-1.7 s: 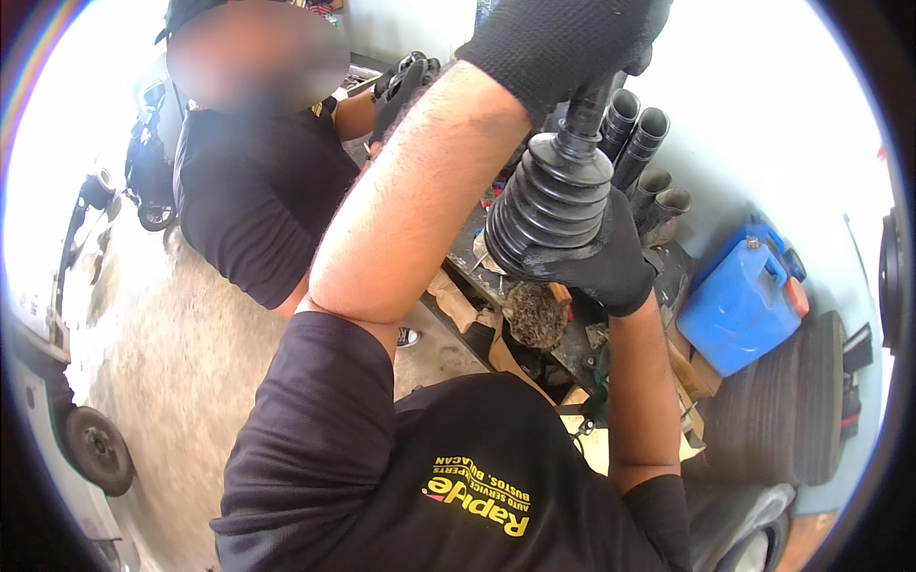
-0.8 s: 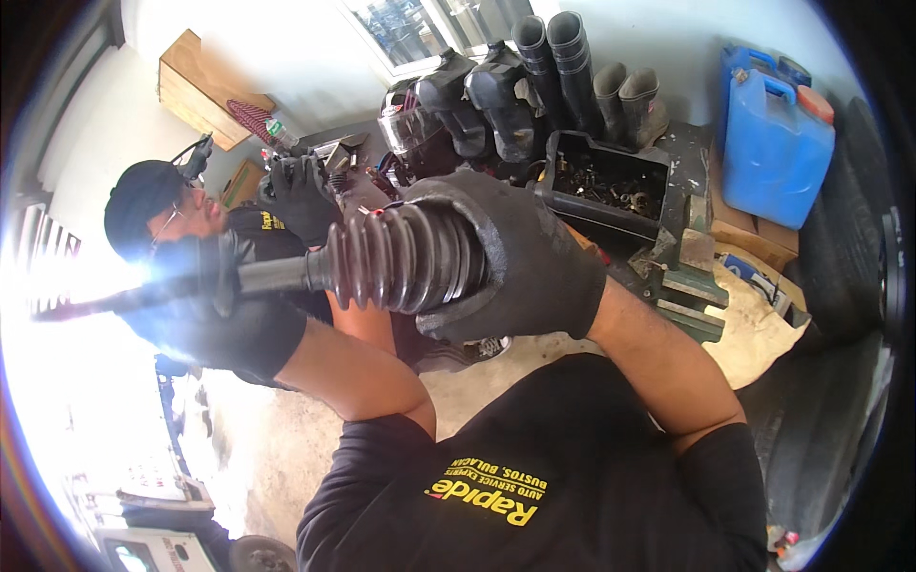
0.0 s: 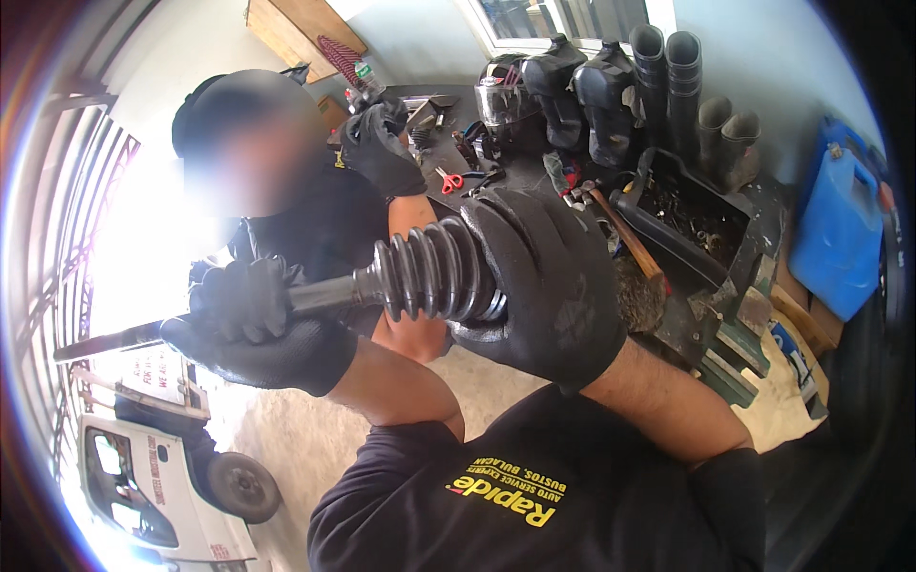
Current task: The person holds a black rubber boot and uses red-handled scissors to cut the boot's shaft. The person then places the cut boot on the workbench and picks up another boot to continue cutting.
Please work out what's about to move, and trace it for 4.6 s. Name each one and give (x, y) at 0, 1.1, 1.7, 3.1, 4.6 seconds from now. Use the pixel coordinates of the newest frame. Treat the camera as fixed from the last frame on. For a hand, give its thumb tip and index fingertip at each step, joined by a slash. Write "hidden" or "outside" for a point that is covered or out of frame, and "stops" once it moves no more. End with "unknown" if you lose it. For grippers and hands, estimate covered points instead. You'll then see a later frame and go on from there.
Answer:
metal CV axle shaft: (318, 296) (323, 312) (313, 314) (355, 364) (296, 368)
black ribbed rubber boot: (435, 272) (461, 285) (447, 305) (244, 354) (398, 346)
left hand: (158, 332)/(208, 328) (169, 343)/(226, 355) (171, 316)/(218, 334) (157, 349)/(182, 365) (148, 377)/(199, 393)
right hand: (464, 299)/(479, 210) (499, 327)/(483, 206) (495, 364)/(460, 241) (460, 414)/(444, 343) (424, 388)/(390, 322)

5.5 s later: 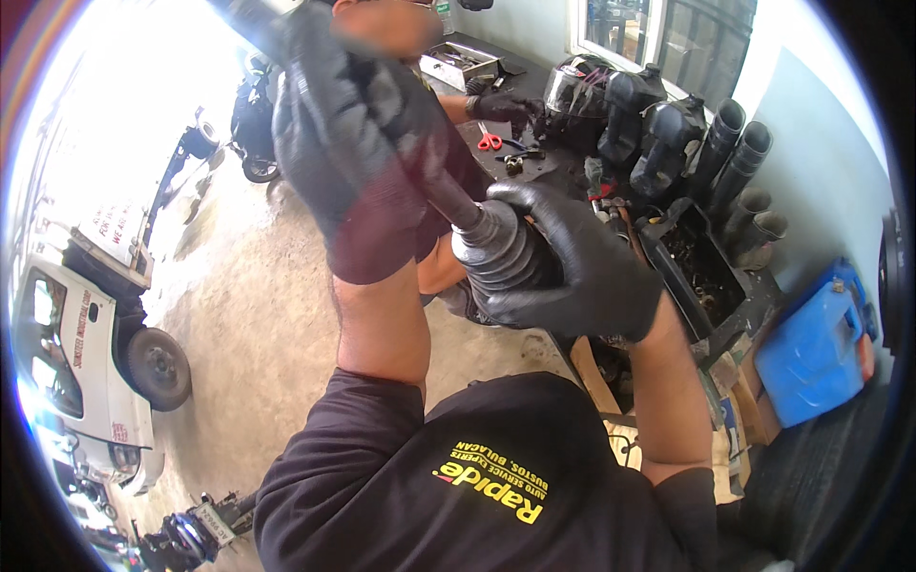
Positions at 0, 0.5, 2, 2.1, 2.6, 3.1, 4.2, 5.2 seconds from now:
metal CV axle shaft: (447, 196) (717, 165) hidden hidden hidden hidden hidden (871, 278)
black ribbed rubber boot: (504, 255) (628, 269) (751, 319) (752, 323) (746, 320) (750, 319) (736, 264) (707, 271)
left hand: (289, 62)/(363, 48) (793, 76)/(784, 61) (741, 344)/(766, 309) (745, 348)/(770, 312) (731, 367)/(778, 297) (748, 350)/(785, 288) (743, 323)/(770, 270) (720, 301)/(749, 268)
right hand: (494, 288)/(501, 181) (679, 170)/(678, 120) unknown

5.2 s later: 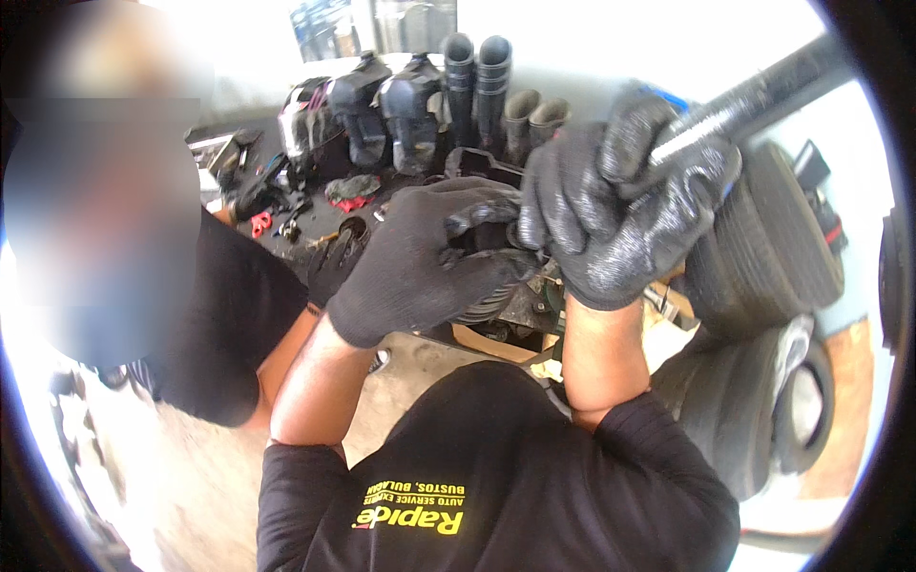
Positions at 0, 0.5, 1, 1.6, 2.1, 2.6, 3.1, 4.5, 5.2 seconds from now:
metal CV axle shaft: (701, 129) (570, 134) (536, 154) (474, 262) (481, 262) (484, 275) (510, 274) (524, 281) (504, 278)
black ribbed rubber boot: (487, 250) (444, 310) (423, 283) (465, 283) (464, 280) (450, 295) (473, 296) (435, 335) (463, 303)
left hand: (520, 267)/(533, 211) (470, 291)/(479, 249) (452, 293)/(443, 231) (482, 310)/(455, 252) (487, 295)/(448, 250) (482, 333)/(448, 240) (493, 336)/(468, 272) (478, 319)/(481, 282) (487, 341)/(485, 267)
right hand: (724, 161)/(623, 157) (565, 156)/(502, 192) (541, 173)/(479, 201) (592, 150)/(478, 197) (664, 147)/(529, 196) (663, 205)/(561, 225) (688, 192)/(606, 224) (701, 191)/(637, 218) (687, 184)/(591, 214)

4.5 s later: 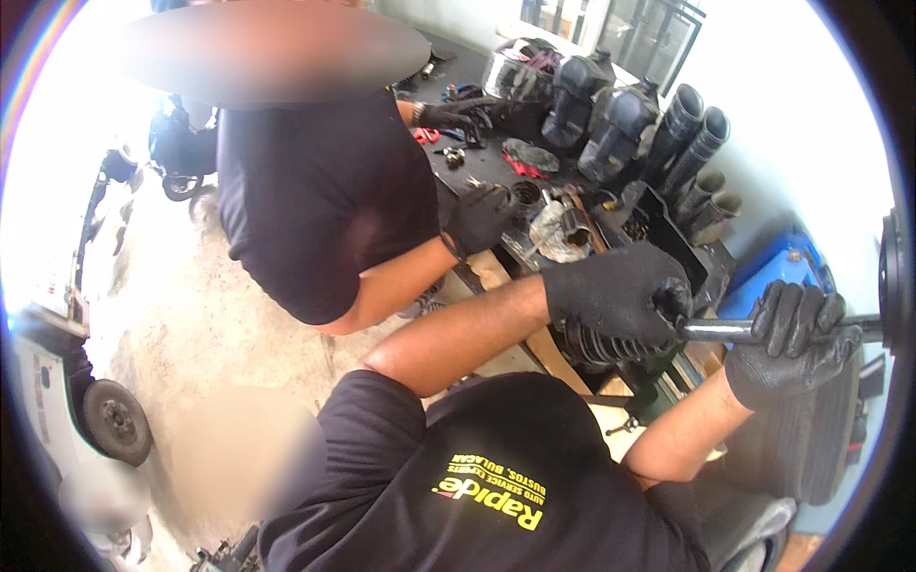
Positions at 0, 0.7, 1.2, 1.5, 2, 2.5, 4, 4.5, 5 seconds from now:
metal CV axle shaft: (730, 330) (718, 320) (724, 323) (750, 327) (774, 345) (799, 363) (769, 360) stops
black ribbed rubber boot: (615, 332) (649, 319) (631, 321) (649, 313) (689, 336) (749, 367) (674, 338) (683, 339) (682, 340)
left hand: (665, 339)/(676, 312) (649, 361)/(681, 301) (634, 300)/(648, 247) (557, 299)/(571, 275) (613, 352)/(631, 304) (648, 375)/(656, 329) (617, 370)/(647, 291) (637, 381)/(669, 293) (639, 380)/(674, 291)
right hand: (852, 335)/(820, 331) (851, 327)/(813, 313) (854, 331)/(814, 314) (864, 346)/(837, 334) (861, 353)/(840, 365) (823, 311)/(822, 341) (853, 392)/(833, 392) (861, 410)/(841, 403) (865, 395)/(840, 388)

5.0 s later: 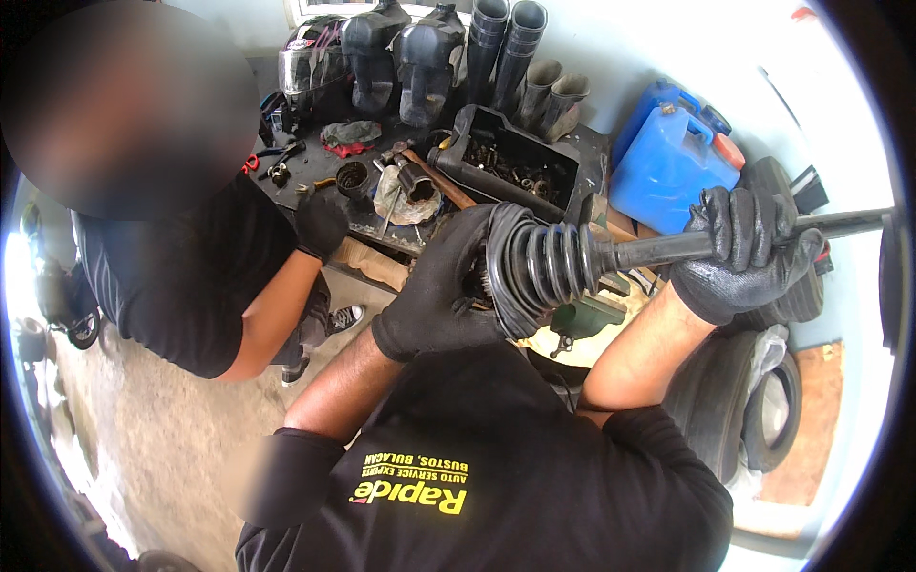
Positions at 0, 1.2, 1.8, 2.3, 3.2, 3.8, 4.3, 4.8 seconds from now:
metal CV axle shaft: (673, 249) (663, 249) (673, 230) (701, 181) (626, 131) (659, 82) (672, 146) (627, 77)
black ribbed rubber boot: (547, 266) (588, 256) (559, 256) (589, 229) (596, 202) (623, 182) (770, 52) (732, 252)
left hand: (524, 323)/(515, 214) (546, 306)/(537, 199) (496, 311)/(489, 178) (558, 293)/(564, 177) (596, 238)/(590, 181) (590, 174)/(610, 165) (655, 198)/(644, 197) (644, 157)/(638, 151)
right hand: (820, 236)/(783, 241) (811, 248)/(768, 241) (818, 224)/(780, 224) (830, 113)/(805, 93) (622, 105)/(602, 90) (597, 174)/(625, 118) unknown

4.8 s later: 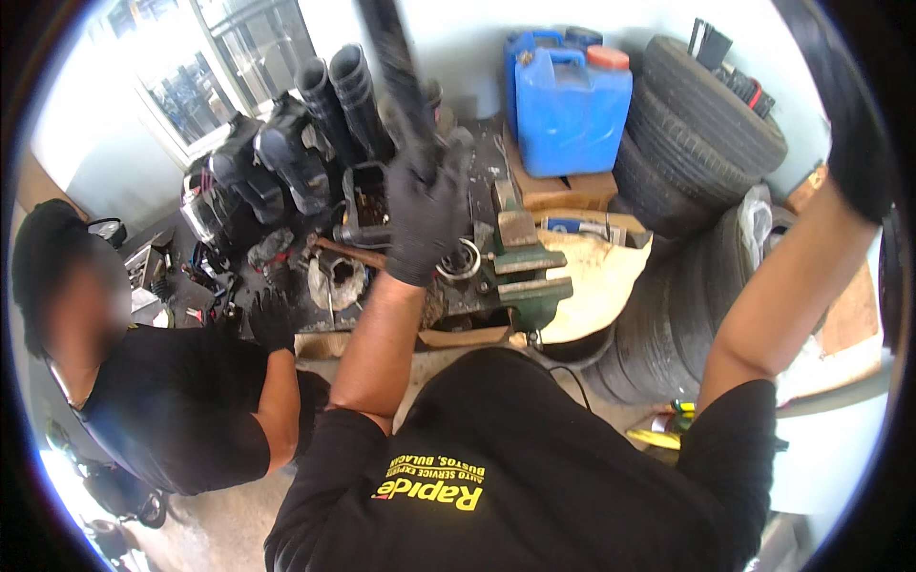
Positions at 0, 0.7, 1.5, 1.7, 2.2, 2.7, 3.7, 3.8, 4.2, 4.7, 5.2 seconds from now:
metal CV axle shaft: (401, 86) (346, 60) (328, 209) (324, 218) (337, 222) (357, 222) (357, 210) (357, 210) (357, 210) hidden hidden
black ribbed rubber boot: (620, 172) (651, 293) (655, 303) (647, 301) (639, 286) (626, 268) (475, 298) (417, 380) (292, 564) (233, 568) (158, 500)
left hand: (463, 147)/(460, 142) (386, 13)/(401, 38) (326, 174)/(335, 165) (330, 184)/(341, 176) (364, 197)/(361, 189) (397, 208)/(387, 206) (358, 390)/(359, 372) (351, 435)/(349, 412) (299, 566)/(277, 542) (228, 569)/(225, 563) (156, 498)/(155, 491)

